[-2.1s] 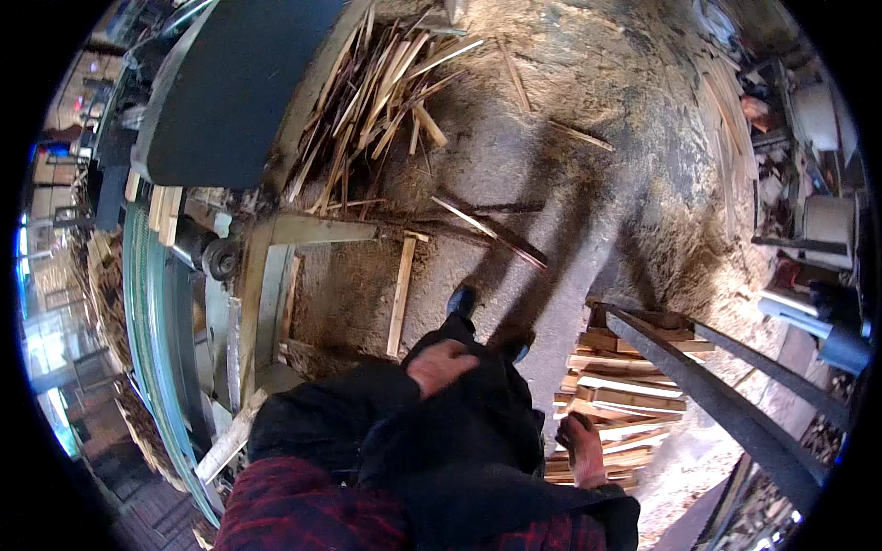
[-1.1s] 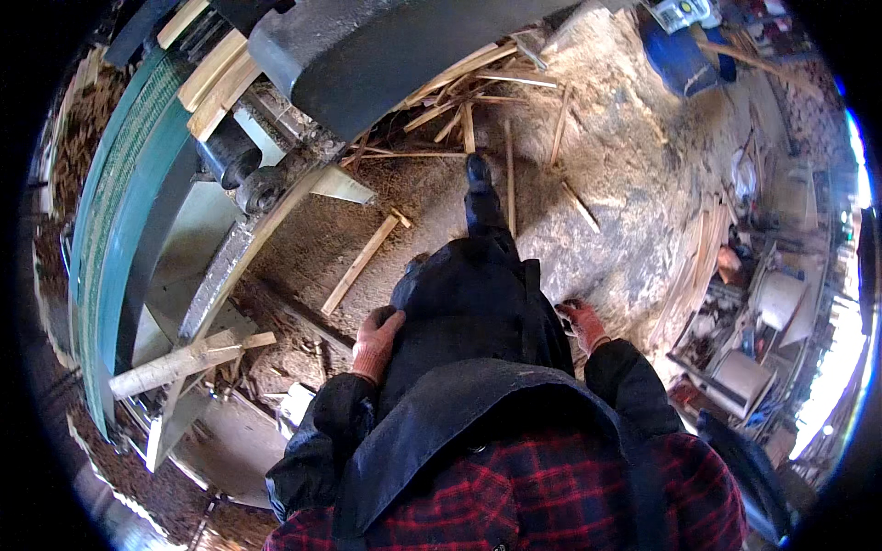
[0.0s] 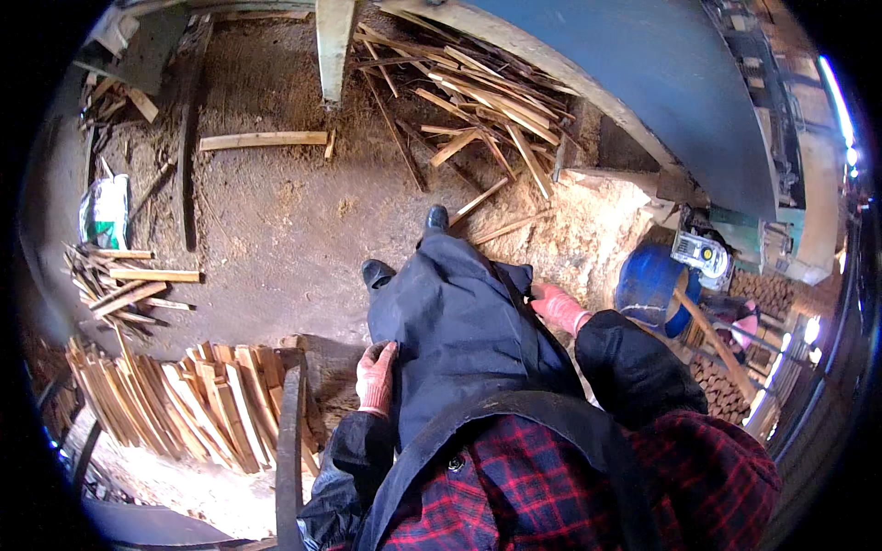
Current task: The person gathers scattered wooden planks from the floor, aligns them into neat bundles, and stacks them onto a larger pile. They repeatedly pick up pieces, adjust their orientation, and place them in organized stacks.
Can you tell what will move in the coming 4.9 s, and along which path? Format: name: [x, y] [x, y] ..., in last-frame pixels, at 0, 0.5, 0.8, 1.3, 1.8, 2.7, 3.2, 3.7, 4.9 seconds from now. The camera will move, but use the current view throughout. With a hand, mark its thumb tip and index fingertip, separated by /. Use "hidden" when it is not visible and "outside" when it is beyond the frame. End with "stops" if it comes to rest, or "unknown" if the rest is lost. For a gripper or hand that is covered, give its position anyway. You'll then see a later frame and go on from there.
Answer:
bunch of pale wooden slats: [493, 103] [493, 103] [493, 103] [493, 103] [503, 115] [485, 130] [490, 141] [496, 87] hidden
left hand: [393, 342]/[392, 342] [425, 319]/[414, 313] [449, 306]/[436, 301] [486, 276]/[474, 274] [493, 282]/[479, 279] [486, 217]/[471, 227] [480, 211]/[474, 206] [464, 113]/[469, 110] [360, 222]/[346, 223]
right hand: [528, 304]/[527, 294] [523, 233]/[526, 223] [535, 167]/[546, 160] [538, 118]/[556, 110] [531, 148]/[530, 147] [543, 193]/[548, 175] [513, 203]/[502, 209] [515, 111]/[499, 110] [492, 161]/[499, 152]

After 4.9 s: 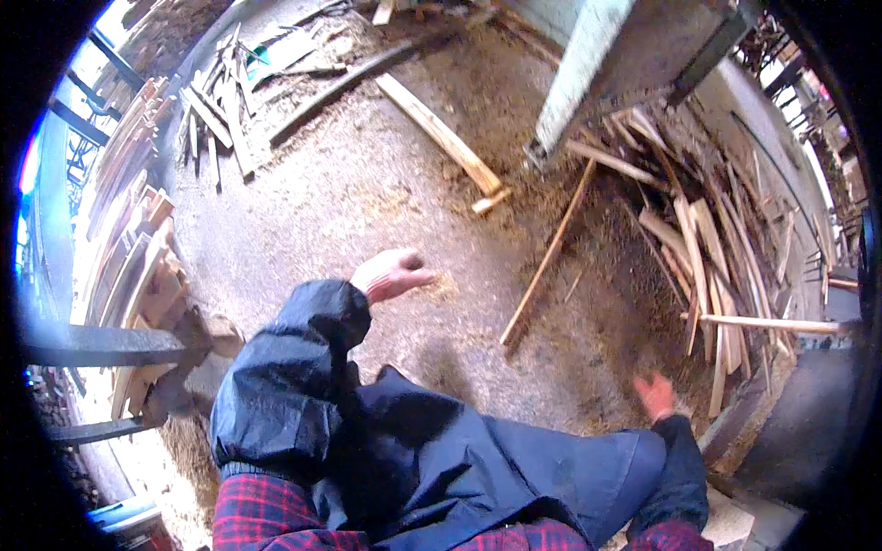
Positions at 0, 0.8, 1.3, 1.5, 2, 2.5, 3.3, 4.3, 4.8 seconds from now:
long narrow wooden plank: [441, 134] [441, 134] [434, 105] [431, 102] [461, 104] [150, 179] [104, 246] [104, 246] hidden
flat pale wooden plank: hidden [303, 66] [303, 66] [303, 66] [303, 66] [303, 66] [403, 84] [413, 99] [435, 83]
left hand: [436, 282]/[419, 270] [316, 340]/[303, 323] [296, 345]/[303, 342] [276, 345]/[287, 341] [283, 248]/[288, 250] [170, 174]/[180, 167] [136, 293]/[132, 293] [159, 197]/[145, 209] [259, 131]/[240, 149]
right hand: [640, 385]/[652, 382] [413, 327]/[436, 332] [405, 144]/[439, 124] [418, 122]/[448, 115] [451, 122]/[472, 109] [209, 134]/[213, 122] [408, 132]/[433, 103] [414, 134]/[435, 113] [442, 95]/[463, 79]

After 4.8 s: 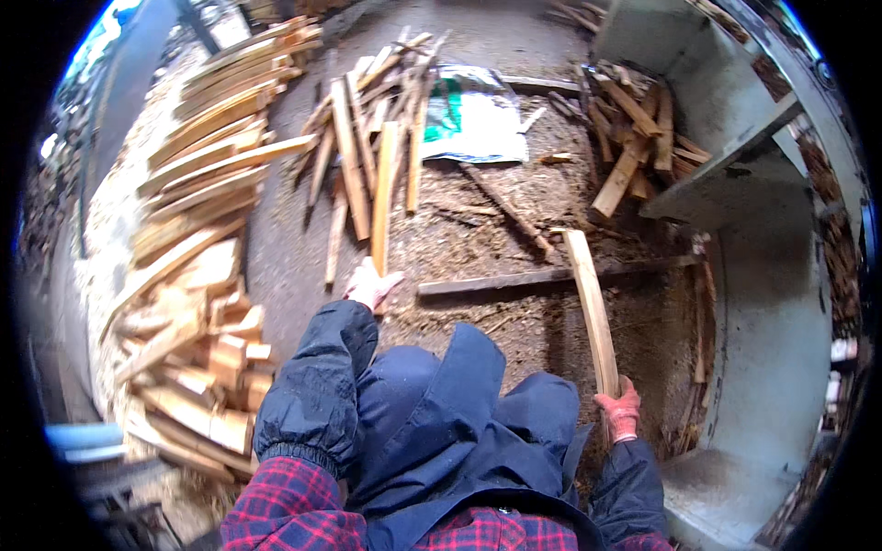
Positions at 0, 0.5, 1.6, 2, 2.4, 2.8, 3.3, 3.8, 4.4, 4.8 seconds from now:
flat pale wooden plank: [595, 324] [589, 135] [506, 115] stops
short bark-covered slat: hidden hidden [377, 160] [344, 165] [357, 113] [372, 116] [377, 113] [375, 107] [387, 106] [390, 106]
dark bark-edged strip: hidden hidden hidden [577, 88] [577, 88] [552, 99] [550, 107] [465, 105] [448, 136] [433, 161]
left hand: [404, 275]/[369, 262] [395, 222]/[358, 198] [364, 192]/[335, 177] [359, 184]/[320, 179] [375, 132]/[336, 124] [387, 136]/[355, 121] [392, 132]/[360, 118] [387, 132]/[354, 117] [391, 130]/[363, 114] [392, 127]/[365, 115]
right hand: [595, 395]/[620, 374] [598, 168]/[626, 147] [486, 173]/[480, 187] [497, 168]/[495, 178] [575, 129]/[597, 122] [568, 146]/[587, 129] [577, 145]/[583, 140] [475, 90]/[480, 88] [443, 81]/[454, 77] [456, 170]/[471, 175]

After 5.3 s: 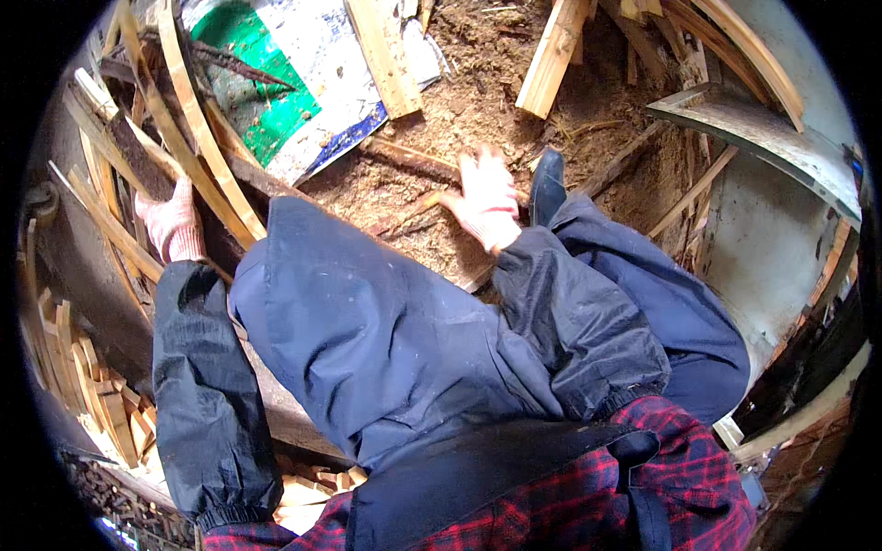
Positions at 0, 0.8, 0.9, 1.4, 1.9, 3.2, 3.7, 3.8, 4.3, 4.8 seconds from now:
flat pale wooden plank: [383, 55] [383, 55] [383, 55] [383, 55] [383, 55] [383, 55] [383, 55] [383, 55] outside outside
short bark-covered slat: [142, 158] [154, 150] [155, 146] [147, 159] [169, 130] [160, 140] [171, 131] [159, 151] [148, 184] [149, 186]
rough brown bark stick: [411, 160] [388, 204] [389, 213] [321, 212] [366, 197] [389, 156] hidden hidden hidden hidden
left hand: [186, 170]/[141, 188] [192, 168]/[147, 191] [194, 168]/[145, 191] [191, 169]/[144, 194] [200, 156]/[152, 182] [194, 163]/[148, 188] [204, 162]/[153, 183] [193, 174]/[145, 197] [186, 186]/[143, 202] [184, 204]/[142, 213]
right hand: [438, 199]/[455, 159] [436, 249]/[435, 221] [450, 238]/[444, 220] [363, 236]/[379, 219] [402, 232]/[406, 209] [492, 251]/[480, 232] [390, 58]/[404, 21] [413, 31]/outside [347, 9]/outside outside

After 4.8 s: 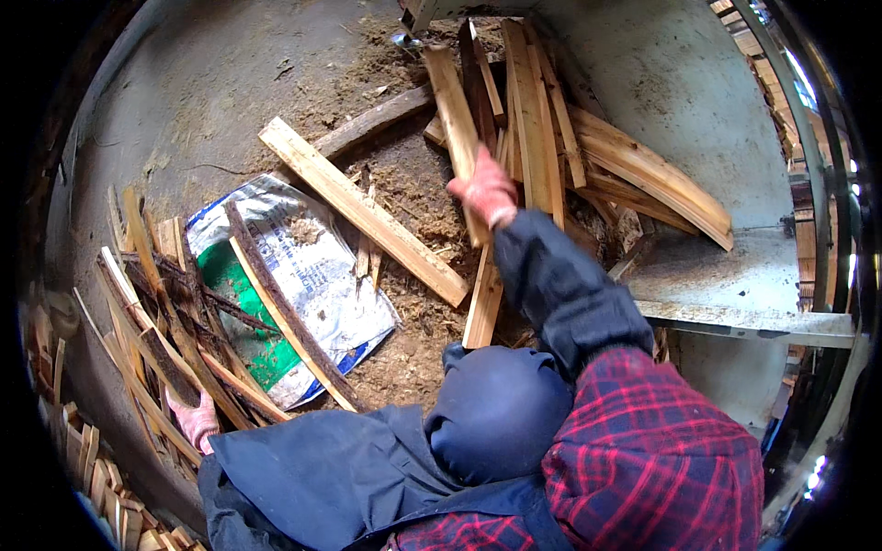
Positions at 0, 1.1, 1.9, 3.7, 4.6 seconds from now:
wide rough wooden plank: [459, 138] [345, 224] stops
smooth light wooden plank: [543, 131] [547, 153] [367, 145] stops
thick light wooden plank: [521, 117] [526, 273] [399, 222] stops
long knotty wooden plank: hidden hidden [530, 98] [508, 169] [470, 145]
left hand: [201, 389]/[164, 384] [206, 383]/[169, 380] [197, 391]/[164, 387] [280, 318]/[251, 298] [220, 339]/[179, 343]
right hand: [451, 193]/[483, 152] [529, 207]/[545, 205] [465, 166]/[477, 135] [494, 243]/[490, 235] [469, 242]/[497, 190]

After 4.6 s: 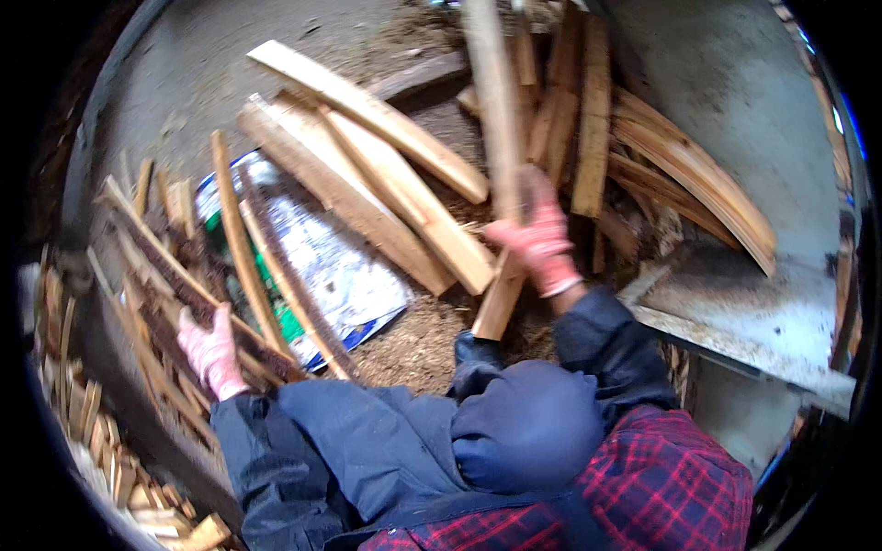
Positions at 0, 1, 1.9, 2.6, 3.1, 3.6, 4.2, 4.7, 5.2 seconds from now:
long knotty wooden plank: [496, 117] [400, 106] stops
sawdust-speckled wooden plank: [593, 117] [602, 104] [485, 166] [338, 231] [367, 221] [352, 224] [329, 230] stops
slim light wooden stick: hidden hidden hidden [559, 153] [581, 151] [429, 183] [141, 309] [162, 332] [162, 332]
narrow tan wooden slat: hidden hidden hidden [588, 88] [588, 88] [568, 80] [555, 74] [559, 94] [461, 157]
brown flat wooden plank: hidden [522, 155] [522, 155] [522, 155] [522, 155] [522, 155] [522, 155] [522, 155] [521, 128]
left hand: [224, 307]/[184, 309] [386, 265]/[349, 251] [421, 281]/[371, 259] [359, 269]/[352, 261] [372, 261]/[359, 255] [405, 276]/[358, 237] [229, 300]/[174, 302] [342, 271]/[301, 265] [365, 259]/[331, 255]
right hand: [490, 225]/[527, 170] [567, 172]/[605, 173] [512, 218]/[538, 201] [552, 146]/[590, 144] [543, 179]/[546, 185] [455, 294]/[436, 261] [535, 94]/[575, 90] [553, 112]/[560, 117] [501, 139]/[531, 136]

